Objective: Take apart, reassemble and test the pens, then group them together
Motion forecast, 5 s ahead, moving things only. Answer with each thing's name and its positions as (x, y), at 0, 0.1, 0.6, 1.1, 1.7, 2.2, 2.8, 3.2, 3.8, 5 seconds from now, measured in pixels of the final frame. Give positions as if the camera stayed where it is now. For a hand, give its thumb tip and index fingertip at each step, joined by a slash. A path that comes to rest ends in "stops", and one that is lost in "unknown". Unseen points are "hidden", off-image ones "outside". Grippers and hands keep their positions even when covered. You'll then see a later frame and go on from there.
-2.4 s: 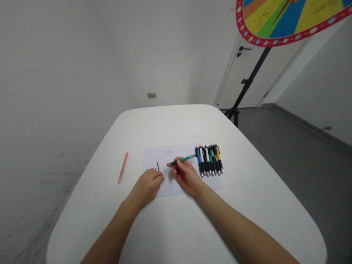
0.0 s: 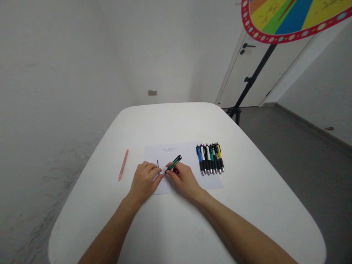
green pen barrel: (174, 164) (176, 161) (177, 162) (174, 165) (175, 164) (182, 157) (182, 158) (179, 160) (175, 163) (171, 171)
black rubber pen grip: (168, 170) (168, 169) (165, 170) (167, 170) (163, 171) (159, 170) (161, 168) (162, 166) (164, 170) (164, 170)
left hand: (162, 173)/(162, 172) (162, 174)/(162, 172) (162, 173)/(161, 174) (162, 171)/(161, 171) (162, 173)/(164, 172) (158, 170)/(159, 171) (164, 171)/(164, 171) (165, 174)/(164, 172) (164, 173)/(163, 171) (154, 168)/(158, 166)
right hand: (168, 171)/(165, 169) (168, 169)/(167, 164) (171, 161)/(172, 165) (170, 168)/(168, 166) (170, 165)/(173, 164) (179, 156)/(182, 157) (178, 156)/(181, 157) (173, 162)/(173, 160) (171, 166)/(168, 159) (169, 172)/(166, 169)

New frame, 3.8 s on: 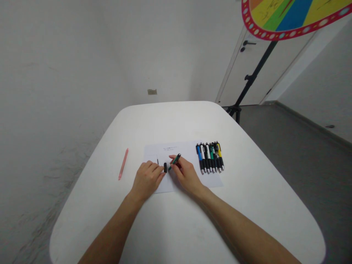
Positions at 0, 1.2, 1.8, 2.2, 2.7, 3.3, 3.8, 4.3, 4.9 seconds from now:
green pen barrel: (175, 162) (171, 170) (170, 170) (170, 170) (170, 170) (170, 170) (170, 164) (172, 165) (183, 154)
black rubber pen grip: (165, 167) (165, 167) (165, 167) (165, 167) (165, 167) (166, 169) (156, 161) (156, 162) (161, 163)
left hand: (164, 172)/(164, 170) (154, 167)/(158, 165) (145, 169)/(151, 167) (143, 170)/(149, 166) (157, 168)/(158, 160) (165, 172)/(165, 164) (157, 165)/(155, 156) (154, 166)/(158, 157) (157, 167)/(160, 163)
right hand: (171, 165)/(168, 158) (170, 171)/(166, 167) (173, 165)/(170, 167) (178, 161)/(175, 162) (176, 163)/(173, 164) (172, 168)/(169, 167) (168, 174)/(168, 174) (175, 173)/(170, 169) (182, 156)/(184, 147)

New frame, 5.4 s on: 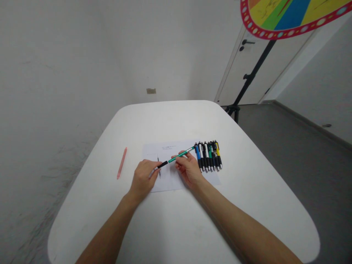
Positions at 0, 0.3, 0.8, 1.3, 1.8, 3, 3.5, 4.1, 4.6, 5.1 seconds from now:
green pen barrel: (181, 155) (181, 156) (181, 157) (177, 159) (175, 160) (178, 156) (183, 154) (183, 154) (182, 154) (174, 160)
black rubber pen grip: (163, 164) (163, 164) (164, 163) (165, 164) (163, 164) (168, 159) (174, 155) (175, 154) (174, 155) (163, 164)
thin ink refill: (159, 168) (159, 168) (159, 168) (159, 168) (159, 168) (167, 172) (166, 167) (156, 157) (157, 158) (156, 166)
left hand: (159, 168)/(162, 165) (159, 168)/(162, 165) (158, 167)/(162, 164) (159, 168)/(162, 165) (158, 167)/(159, 163) (157, 171)/(158, 174) (154, 169)/(160, 170) (141, 160)/(145, 161) (143, 161)/(148, 161) (154, 166)/(155, 168)
right hand: (175, 157)/(181, 154) (175, 158)/(181, 154) (173, 161)/(179, 159) (173, 159)/(175, 158) (171, 159)/(174, 159) (178, 154)/(180, 155) (183, 151)/(185, 152) (184, 151)/(185, 152) (182, 151)/(185, 153) (173, 158)/(175, 159)

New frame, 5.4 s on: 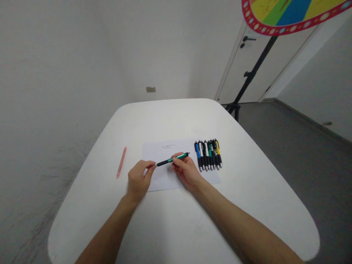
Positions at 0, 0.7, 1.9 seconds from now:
left hand: (154, 165)/(155, 166) (158, 167)/(153, 159) (150, 162)/(152, 165)

